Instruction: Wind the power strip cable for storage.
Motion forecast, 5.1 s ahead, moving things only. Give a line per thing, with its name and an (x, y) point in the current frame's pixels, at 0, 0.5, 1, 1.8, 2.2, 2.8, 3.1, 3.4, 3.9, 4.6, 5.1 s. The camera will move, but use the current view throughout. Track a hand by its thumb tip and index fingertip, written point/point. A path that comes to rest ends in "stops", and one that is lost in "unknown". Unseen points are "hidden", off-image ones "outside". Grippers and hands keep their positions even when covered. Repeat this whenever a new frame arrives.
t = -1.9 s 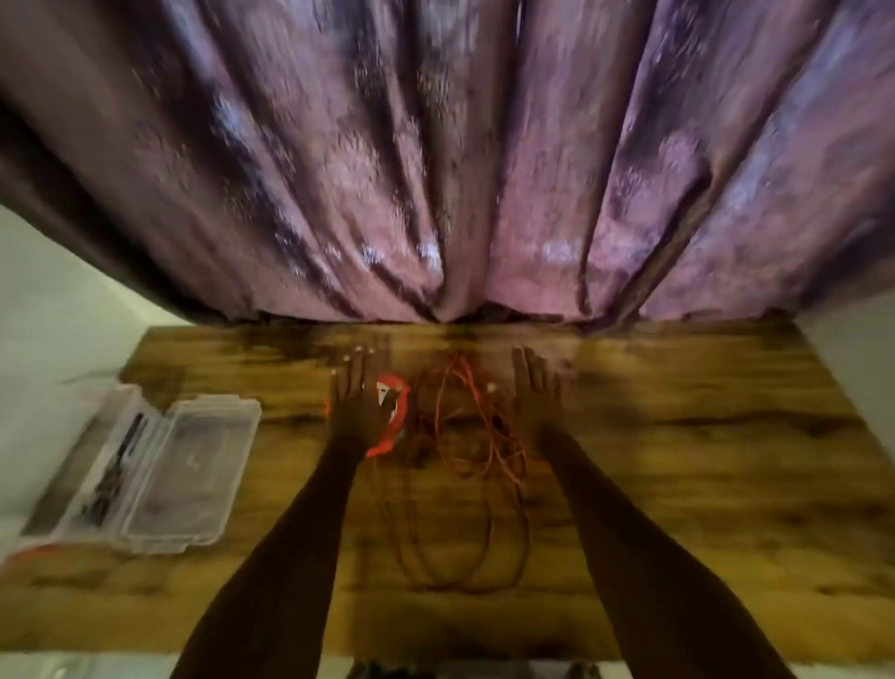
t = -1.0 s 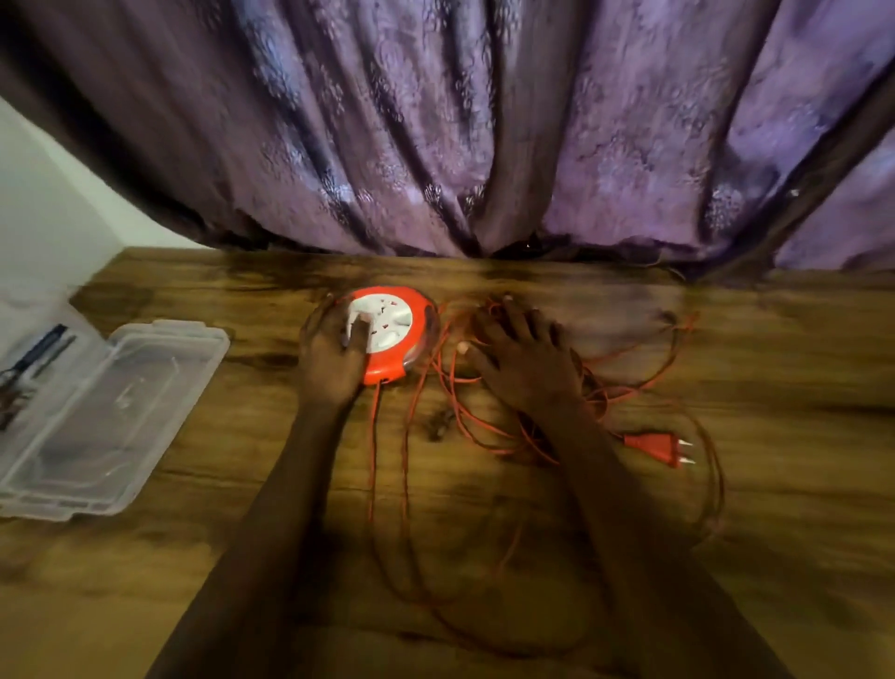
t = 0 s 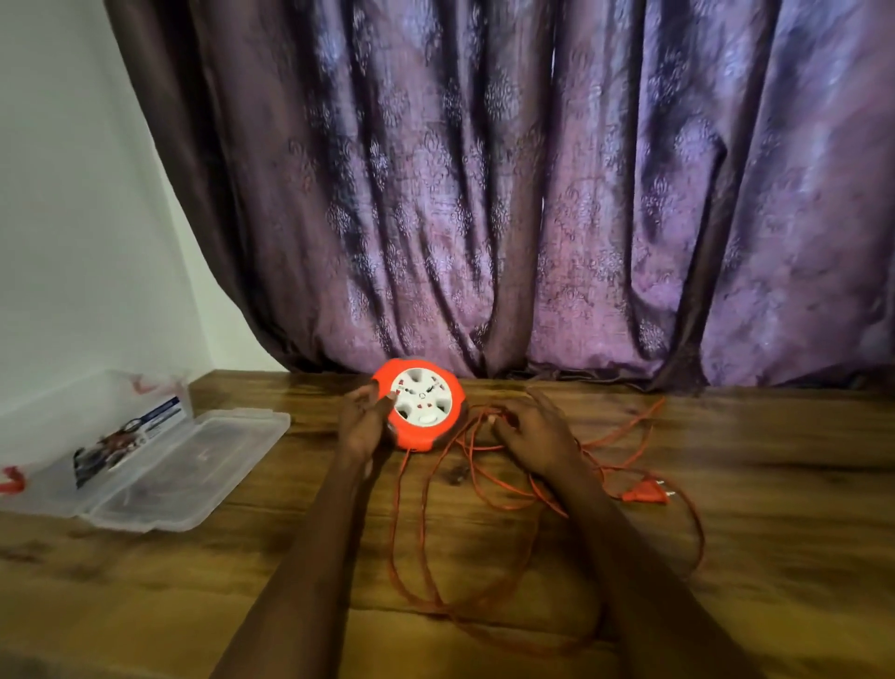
orange and white extension cord reel: (421, 400) (487, 368) (551, 324) (501, 350) (516, 356) (492, 351) (488, 367) (513, 364) stops
left hand: (396, 400)/(389, 403) (451, 361)/(452, 354) (503, 391)/(513, 404) (476, 379)/(461, 361) (501, 385)/(478, 368) (461, 373)/(454, 366) (457, 370)/(458, 368) (483, 384)/(474, 371) (473, 380)/(467, 373) (478, 370)/(476, 362) (486, 383)/(471, 366)
right hand: (493, 421)/(494, 404) (515, 368)/(517, 364) (567, 351)/(580, 341) (499, 378)/(500, 334) (509, 377)/(526, 335) (512, 363)/(518, 371) (511, 401)/(480, 366) (503, 387)/(521, 345) (521, 363)/(527, 376) (523, 389)/(499, 349) (508, 337)/(512, 370)

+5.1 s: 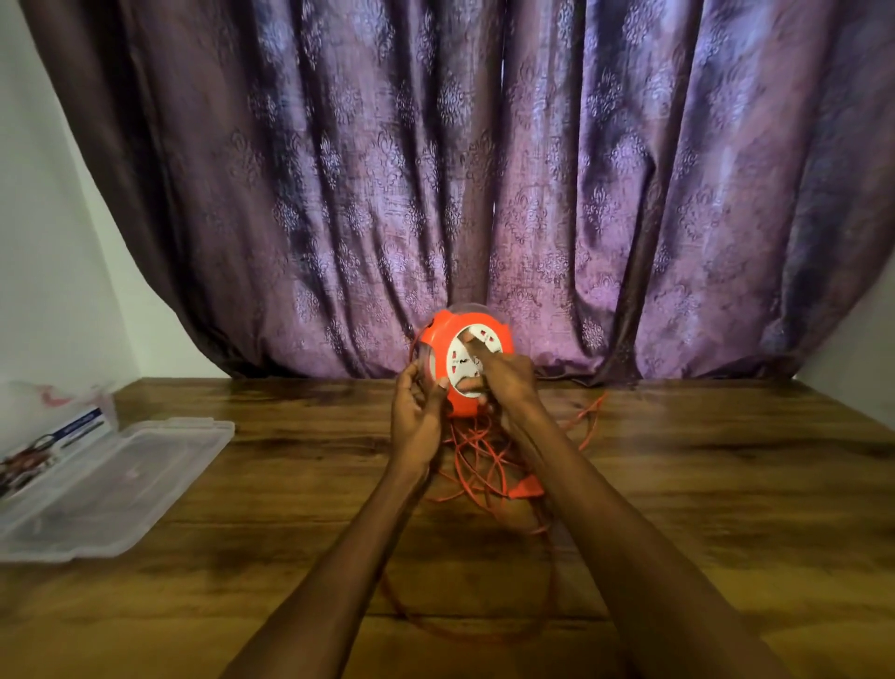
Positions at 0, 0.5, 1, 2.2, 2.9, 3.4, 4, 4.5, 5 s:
orange and white extension cord reel: (467, 360) (469, 351) (560, 354) (469, 361) (499, 350) (485, 356) (454, 372) (449, 386) (453, 371)
left hand: (442, 382)/(428, 366) (428, 375)/(433, 370) (562, 490)/(546, 448) (292, 419)/(302, 426) (368, 434)/(362, 420) (427, 386)/(441, 392) (418, 386)/(418, 380) (421, 391)/(421, 383) (432, 394)/(418, 381)
right hand: (464, 337)/(468, 370) (501, 338)/(498, 344) (589, 338)/(588, 340) (494, 357)/(495, 354) (530, 350)/(526, 347) (516, 353)/(508, 355) (483, 377)/(497, 336) (472, 401)/(438, 392) (460, 353)/(457, 385)

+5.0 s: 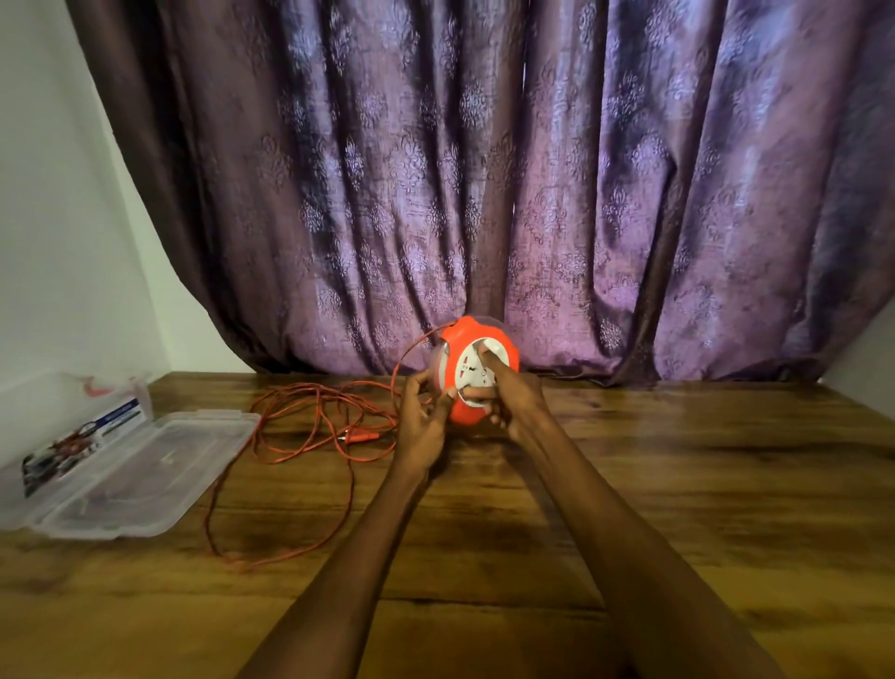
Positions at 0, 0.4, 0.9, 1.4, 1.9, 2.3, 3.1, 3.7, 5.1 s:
orange and white extension cord reel: (474, 368) (455, 379) (472, 367) (454, 373) (460, 381) (462, 365) (460, 389) (470, 361) (475, 378)
left hand: (453, 390)/(439, 377) (423, 384)/(429, 381) (448, 381)/(440, 361) (423, 383)/(425, 377) (430, 384)/(434, 378) (439, 385)/(435, 370) (428, 387)/(435, 384) (449, 407)/(433, 385) (452, 395)/(441, 385)
right hand: (481, 351)/(477, 381) (485, 397)/(458, 381) (463, 384)/(483, 345) (477, 369)/(485, 371) (483, 392)/(449, 380) (464, 347)/(467, 377) (483, 394)/(448, 398) (464, 346)/(466, 367) (460, 359)/(475, 387)

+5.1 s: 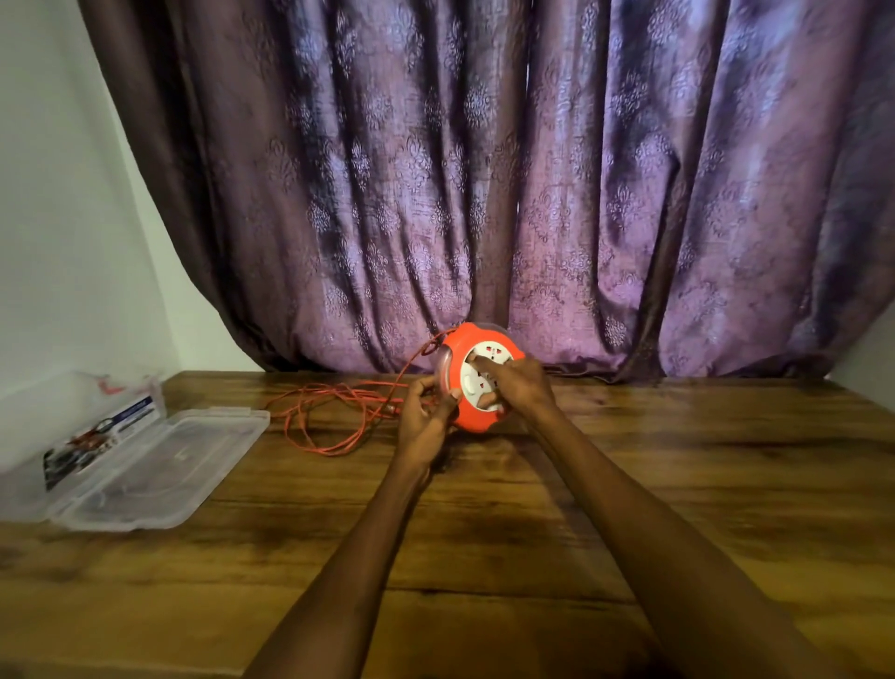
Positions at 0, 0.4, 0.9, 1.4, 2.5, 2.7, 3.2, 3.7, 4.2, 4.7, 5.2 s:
orange and white extension cord reel: (481, 375) (463, 369) (471, 399) (490, 389) (500, 385) (503, 372) (498, 361) (486, 366) (484, 366) (466, 382) (483, 372)
left hand: (458, 392)/(448, 382) (433, 384)/(430, 374) (440, 392)/(447, 386) (468, 398)/(466, 381) (387, 373)/(388, 383) (402, 389)/(404, 399) (463, 380)/(459, 384) (457, 389)/(449, 379) (463, 390)/(455, 382) (435, 381)/(438, 394) (463, 386)/(464, 380)
right hand: (466, 357)/(481, 384) (477, 372)/(492, 366) (499, 420)/(476, 422) (497, 420)/(488, 377) (502, 414)/(497, 370) (503, 399)/(504, 357) (490, 383)/(497, 341) (474, 381)/(494, 343) (487, 348)/(481, 376) (486, 417)/(463, 388) (470, 377)/(499, 348)

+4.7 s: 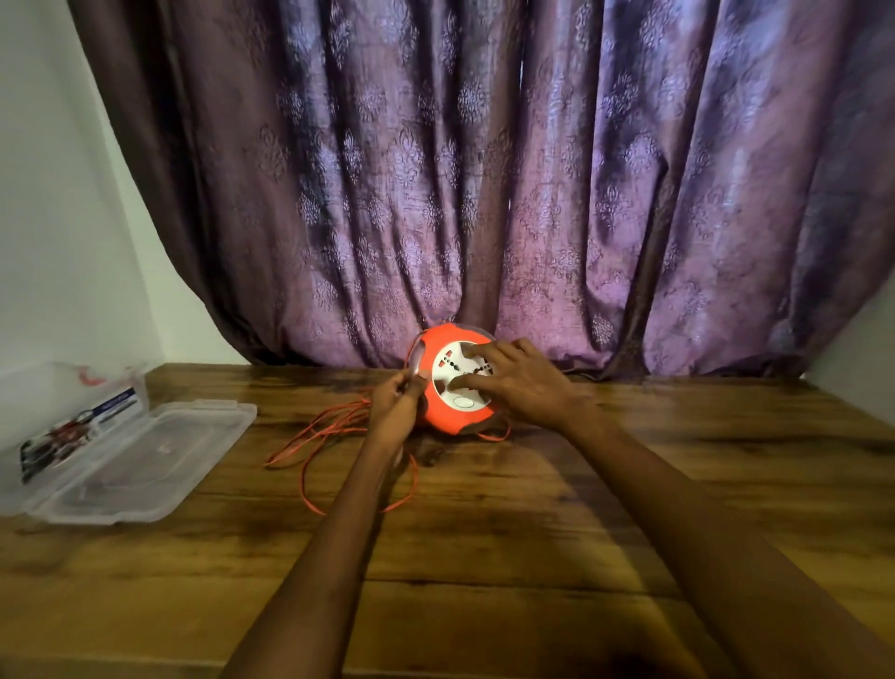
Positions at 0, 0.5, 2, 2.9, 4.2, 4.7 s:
orange and white extension cord reel: (456, 377) (473, 366) (478, 361) (464, 385) (459, 380) (481, 375)
left hand: (425, 375)/(428, 388) (453, 380)/(454, 375) (451, 379)/(448, 369) (430, 377)/(437, 384) (423, 373)/(426, 385) (454, 385)/(454, 377)
right hand: (476, 411)/(453, 383) (460, 371)/(489, 343) (459, 369)/(490, 338) (492, 401)/(459, 402) (490, 392)/(456, 387) (482, 399)/(475, 350)

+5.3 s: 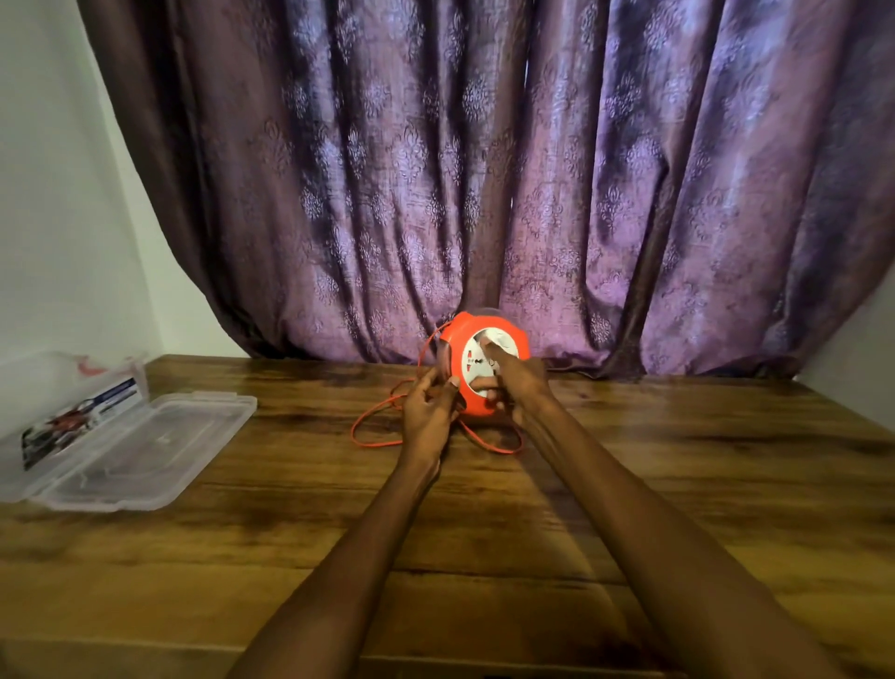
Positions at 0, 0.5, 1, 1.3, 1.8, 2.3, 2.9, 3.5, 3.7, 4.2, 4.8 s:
orange and white extension cord reel: (484, 361) (453, 363) (469, 375) (468, 356) (444, 365) (466, 378) (458, 360) (457, 385) (467, 389) (477, 369) (451, 371)
left hand: (455, 382)/(452, 376) (423, 377)/(426, 379) (441, 375)/(447, 378) (449, 375)/(444, 363) (412, 370)/(418, 376) (435, 375)/(439, 377) (433, 372)/(438, 371) (425, 373)/(432, 378) (435, 376)/(439, 379) (451, 381)/(452, 379) (421, 374)/(427, 370)
right hand: (480, 342)/(482, 365) (484, 367)/(477, 354) (488, 391)/(453, 367) (454, 352)/(483, 343) (472, 364)/(460, 349) (484, 389)/(447, 380) (461, 357)/(465, 369) (476, 390)/(441, 394) (487, 395)/(446, 387) (461, 370)/(488, 341) (478, 388)/(465, 373)

